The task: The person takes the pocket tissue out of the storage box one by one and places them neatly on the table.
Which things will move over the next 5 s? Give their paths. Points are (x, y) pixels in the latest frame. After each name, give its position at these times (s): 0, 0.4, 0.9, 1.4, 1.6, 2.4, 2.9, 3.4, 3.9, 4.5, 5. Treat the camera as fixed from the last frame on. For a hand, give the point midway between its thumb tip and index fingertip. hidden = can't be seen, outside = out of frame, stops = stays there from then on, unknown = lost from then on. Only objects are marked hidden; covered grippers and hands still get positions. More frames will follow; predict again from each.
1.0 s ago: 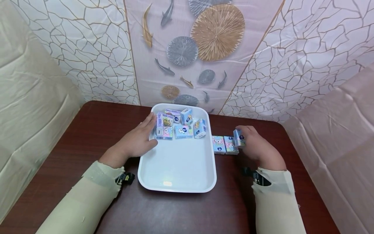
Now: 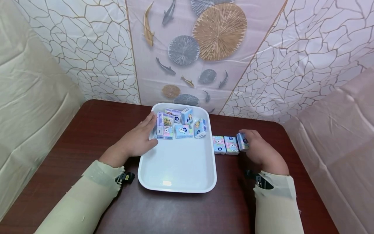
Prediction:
right hand: (247, 139) (247, 140) (245, 142) (244, 143) (243, 143) (240, 144) (240, 139) (238, 136) (236, 131) (227, 132) (218, 135)

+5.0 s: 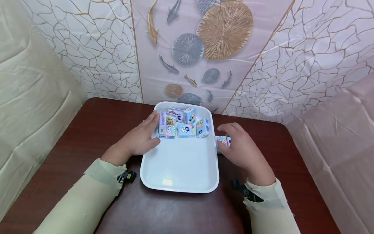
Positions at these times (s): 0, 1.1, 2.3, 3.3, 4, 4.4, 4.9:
purple tissue pack: (162, 123) (162, 123) (162, 123) (160, 125) (167, 126) (172, 128) (182, 130)
right hand: (221, 136) (198, 131) (167, 120) (163, 122) (171, 124) (176, 125) (186, 128)

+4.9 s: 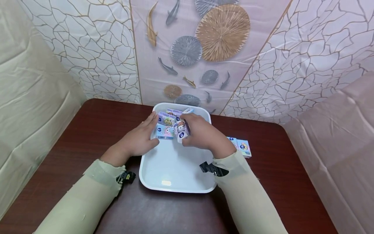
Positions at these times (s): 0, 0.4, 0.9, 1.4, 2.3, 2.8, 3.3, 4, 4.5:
purple tissue pack: (181, 131) (193, 134) (210, 136) (223, 140) (245, 144) (252, 144) (258, 146) (257, 149) (256, 149)
right hand: (185, 129) (197, 132) (213, 134) (228, 137) (249, 142) (255, 141) (262, 144) (261, 147) (259, 147)

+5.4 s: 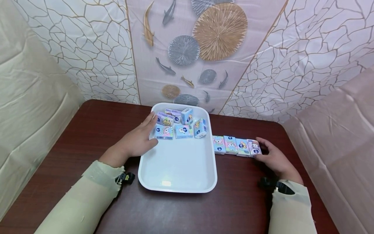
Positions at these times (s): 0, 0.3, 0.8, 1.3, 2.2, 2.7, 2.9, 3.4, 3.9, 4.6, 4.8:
right hand: (257, 145) (258, 145) (258, 144) (259, 140) (247, 134) (229, 137) (224, 135) (211, 130) (201, 128) (193, 129) (191, 128)

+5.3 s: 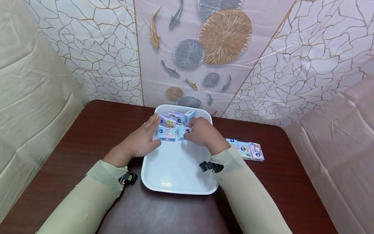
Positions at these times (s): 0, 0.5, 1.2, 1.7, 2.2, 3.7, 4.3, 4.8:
blue tissue pack with white cartoon: (185, 133) (183, 133) (182, 133) (183, 135) (187, 139) (220, 140) (233, 142) (248, 145)
right hand: (190, 131) (185, 133) (183, 134) (187, 137) (191, 140) (221, 141) (236, 139) (252, 142)

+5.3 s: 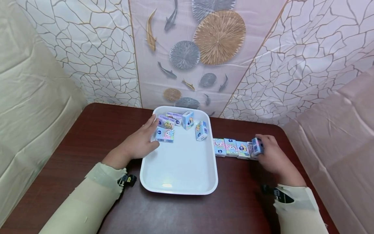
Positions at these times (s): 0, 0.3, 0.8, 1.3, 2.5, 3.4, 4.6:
blue tissue pack with white cartoon: (258, 146) (261, 148) stops
right hand: (261, 144) (264, 145) (269, 146) (271, 148) (266, 149) (263, 148) (256, 140)

